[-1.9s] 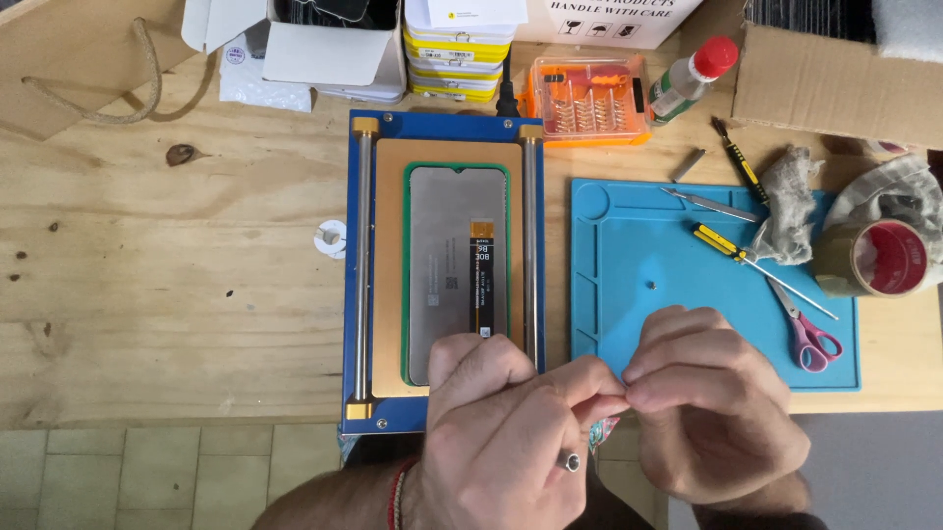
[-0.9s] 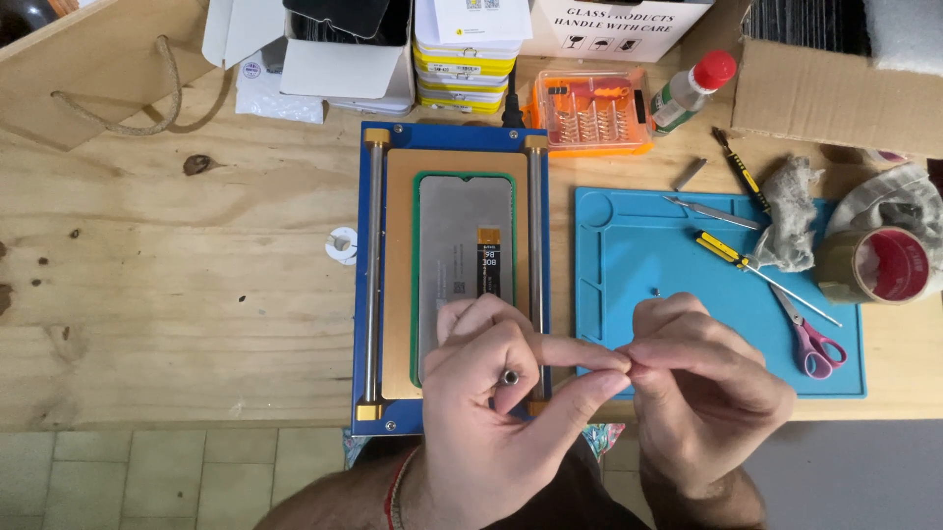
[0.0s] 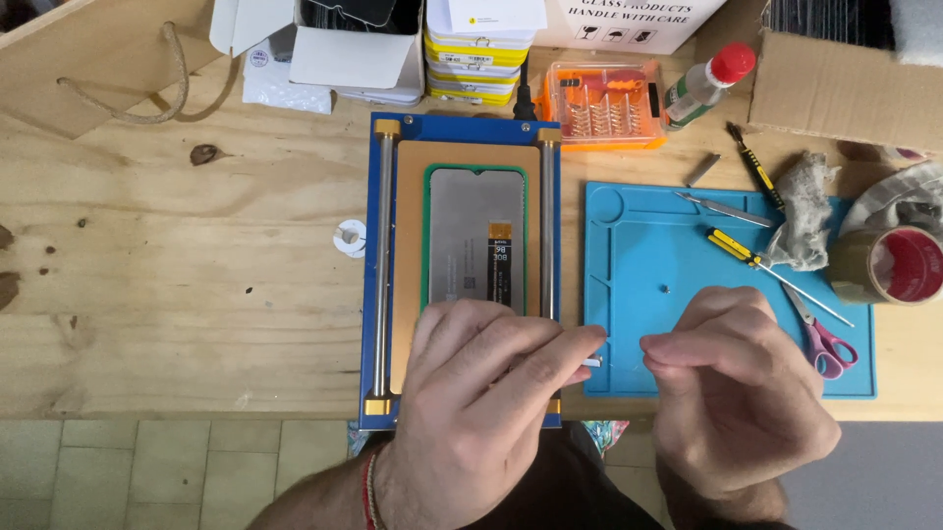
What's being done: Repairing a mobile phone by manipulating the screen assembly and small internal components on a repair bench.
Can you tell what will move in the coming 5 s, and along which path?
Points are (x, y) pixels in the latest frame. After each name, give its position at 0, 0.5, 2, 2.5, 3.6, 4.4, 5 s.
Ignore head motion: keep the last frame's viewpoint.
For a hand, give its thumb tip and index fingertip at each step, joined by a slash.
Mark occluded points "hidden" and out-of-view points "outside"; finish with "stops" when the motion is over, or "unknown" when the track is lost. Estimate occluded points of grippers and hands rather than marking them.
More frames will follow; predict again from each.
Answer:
silver metal rod handle: (586, 362) (589, 363) (533, 416) (537, 398) (553, 388) (551, 488) (563, 503)
left hand: (582, 343)/(599, 340) (579, 347)/(597, 341) (588, 361)/(586, 368) (587, 372)/(587, 377) (581, 378)/(585, 380) (594, 396)/(636, 387) (596, 406)/(633, 402)
right hand: (649, 342)/(653, 344) (629, 332)/(632, 342) (635, 334)/(623, 358) (587, 385)/(606, 370) (604, 381)/(611, 359) (626, 409)/(625, 413) (627, 422)/(628, 423)

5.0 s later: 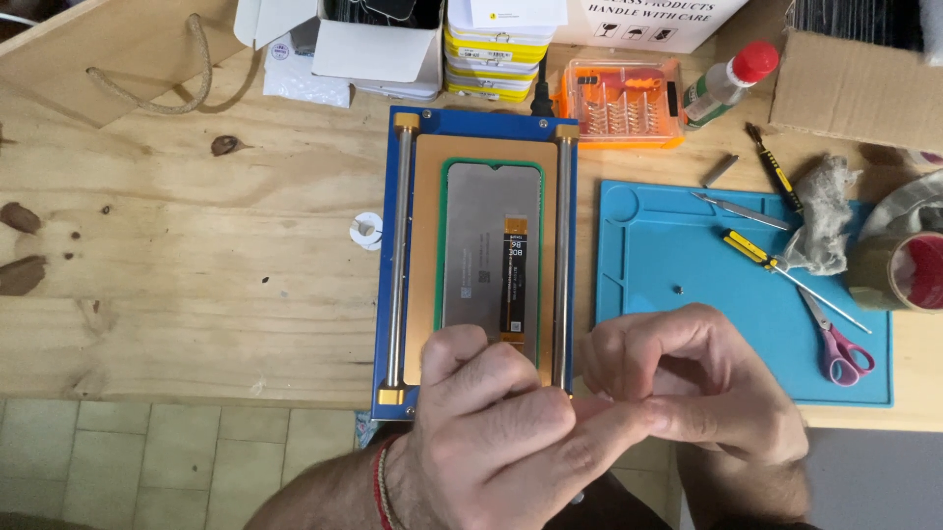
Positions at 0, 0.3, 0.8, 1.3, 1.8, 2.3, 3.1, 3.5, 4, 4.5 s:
silver metal rod handle: (580, 491) (587, 499) (576, 499) (575, 462) (567, 445) (570, 368) (555, 350) (572, 360) (596, 375) (601, 363)
thin cutting wire: hidden hidden hidden hidden hidden (620, 359) hidden hidden (614, 379) hidden
left hand: (616, 397)/(652, 395) (639, 419)/(646, 389) (614, 418)/(631, 389) (600, 388)/(603, 375) (571, 364)/(600, 362) (576, 352)/(573, 281) (575, 343)/(610, 330) (589, 346)/(612, 325) (581, 379)/(593, 356) (578, 353)/(588, 342)
right hand: (646, 415)/(645, 417) (646, 412)/(646, 415) (635, 411)/(640, 419) (620, 391)/(624, 395) (615, 376)/(609, 367) (633, 358)/(623, 359) (622, 371)/(620, 366) (612, 364)/(611, 359) (620, 379)/(619, 360) (610, 386)/(640, 350)

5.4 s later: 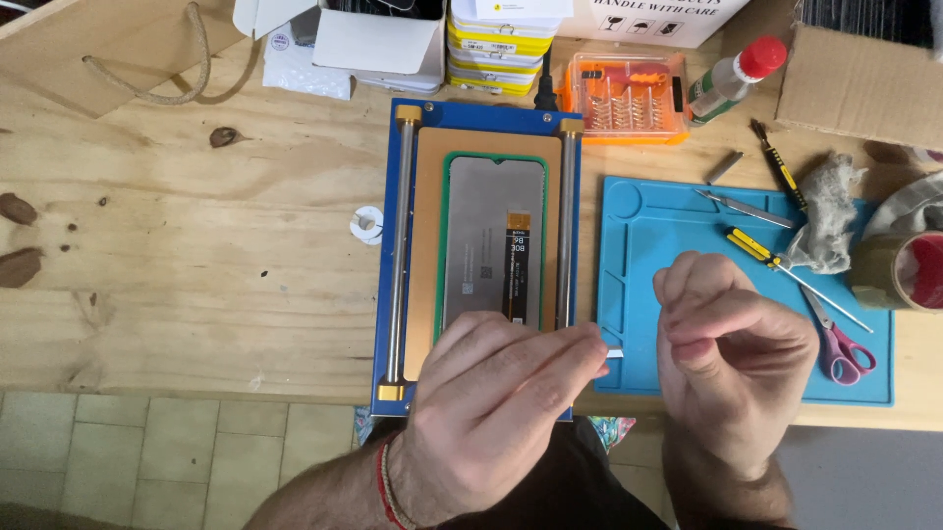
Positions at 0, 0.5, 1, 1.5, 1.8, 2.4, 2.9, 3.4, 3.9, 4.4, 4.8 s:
silver metal rod handle: (611, 353) (614, 363) (616, 361) (619, 365) (617, 368) (610, 360) (608, 356) (521, 337) (486, 416) (511, 421) (504, 411)
left hand: (595, 347)/(600, 347) (614, 352)/(601, 356) (615, 352)/(602, 354) (618, 355)/(605, 356) (607, 354)/(602, 360) (611, 352)/(596, 355) (608, 347)/(591, 354) (514, 333)/(504, 332) (470, 377)/(470, 397) (508, 404)/(495, 405) (509, 388)/(489, 396)
right hand: (680, 352)/(673, 345) (663, 366)/(657, 365) (669, 362)/(665, 362) (663, 369)/(657, 364) (657, 374)/(652, 368) (648, 381)/(633, 364) (679, 407)/(663, 341) (802, 341)/(801, 327) (688, 324)/(676, 302) (773, 287)/(746, 239) (694, 295)/(696, 245)

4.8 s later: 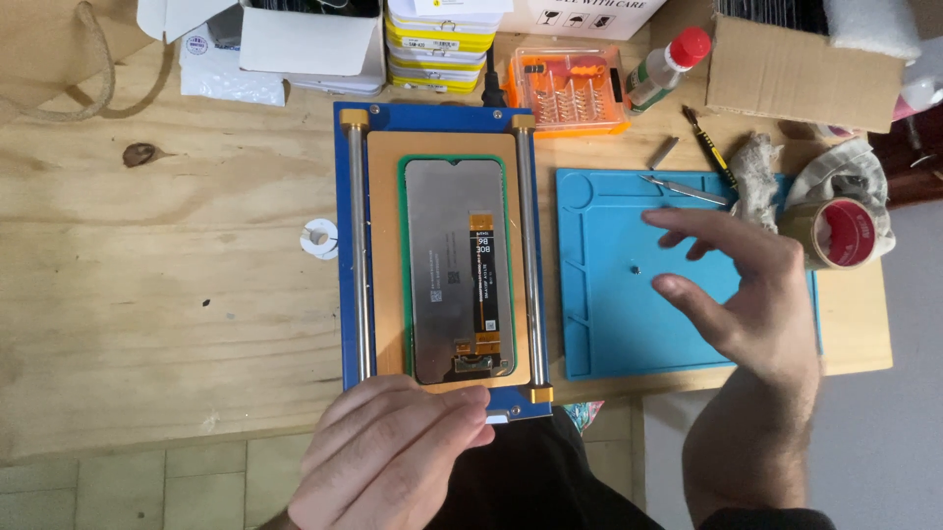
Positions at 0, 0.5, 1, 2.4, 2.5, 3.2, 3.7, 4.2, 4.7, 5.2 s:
silver metal rod handle: (495, 420) (551, 363) (566, 356) (563, 357) (562, 359) (566, 362) (571, 364) (570, 361) (573, 369) (575, 368)
small metal screw cap: (634, 269) (634, 269) (634, 269) (634, 269) (634, 269) hidden hidden hidden (608, 361) (589, 366)
left hand: (497, 395)/(479, 407) (537, 365)/(537, 370) (560, 360)/(553, 352) (555, 351)/(552, 351) (553, 353)/(549, 353) (547, 347)/(552, 360) (559, 350)/(561, 360) (558, 360)/(560, 357) (549, 376)/(562, 364) (551, 375)/(561, 363)
right hand: (658, 278)/(654, 229) (647, 292)/(652, 294) (612, 353)/(610, 337) (743, 391)/(734, 268) (799, 298)/(815, 245) (643, 273)/(636, 266) (691, 378)/(691, 383) (681, 346)/(675, 335) (633, 362)/(622, 365) (619, 363)/(604, 369)

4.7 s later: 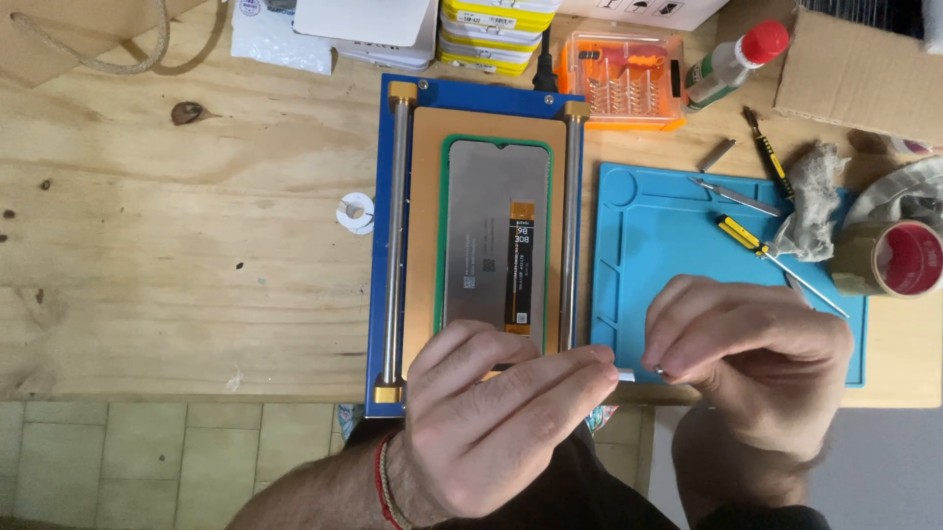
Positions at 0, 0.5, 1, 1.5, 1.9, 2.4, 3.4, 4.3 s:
silver metal rod handle: (623, 375) (624, 375) (621, 372) (619, 366) (613, 363) (622, 372) (637, 396) (637, 382)
small metal screw cap: (660, 371) (641, 375) (632, 373) (635, 368) (631, 364) (633, 371) (657, 395) (652, 383)
left hand: (596, 380)/(610, 369) (599, 379)/(609, 367) (602, 388)/(611, 371) (597, 375)/(603, 365) (589, 374)/(598, 360) (606, 386)/(606, 383) (612, 414)/(615, 413) (637, 389)/(629, 359)
right hand: (682, 374)/(667, 375) (669, 374)/(647, 378) (651, 370)/(636, 370) (633, 369)/(629, 358) (705, 385)/(631, 353) (632, 380)/(636, 358) (650, 392)/(640, 381) (638, 381)/(641, 365)

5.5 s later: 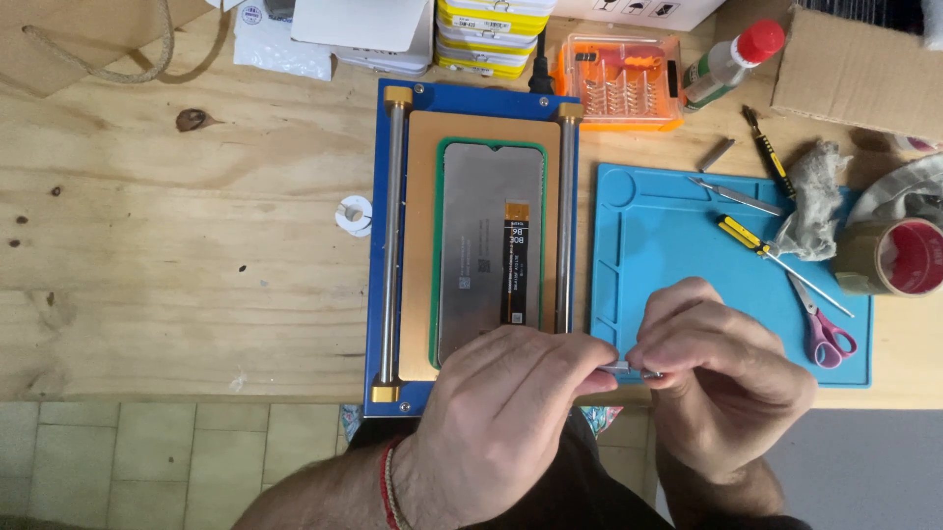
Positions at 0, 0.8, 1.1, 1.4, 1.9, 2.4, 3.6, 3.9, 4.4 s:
silver metal rod handle: (614, 365) (612, 369) (611, 370) (612, 369) (613, 369) (616, 372) (253, 197) (304, 207) (347, 185)
left hand: (615, 362)/(607, 357) (608, 360)/(602, 354) (607, 360)/(602, 357) (606, 363)/(605, 356) (604, 362)/(604, 358) (614, 371)/(607, 364) (241, 205)/(259, 200) (289, 212)/(304, 208) (305, 176)/(335, 169)
right hand: (649, 367)/(639, 362) (646, 360)/(639, 356) (643, 367)/(638, 358) (644, 369)/(642, 360) (643, 375)/(638, 362) (654, 388)/(651, 374) (713, 280)/(691, 273) (742, 298)/(669, 292) (686, 282)/(683, 279)

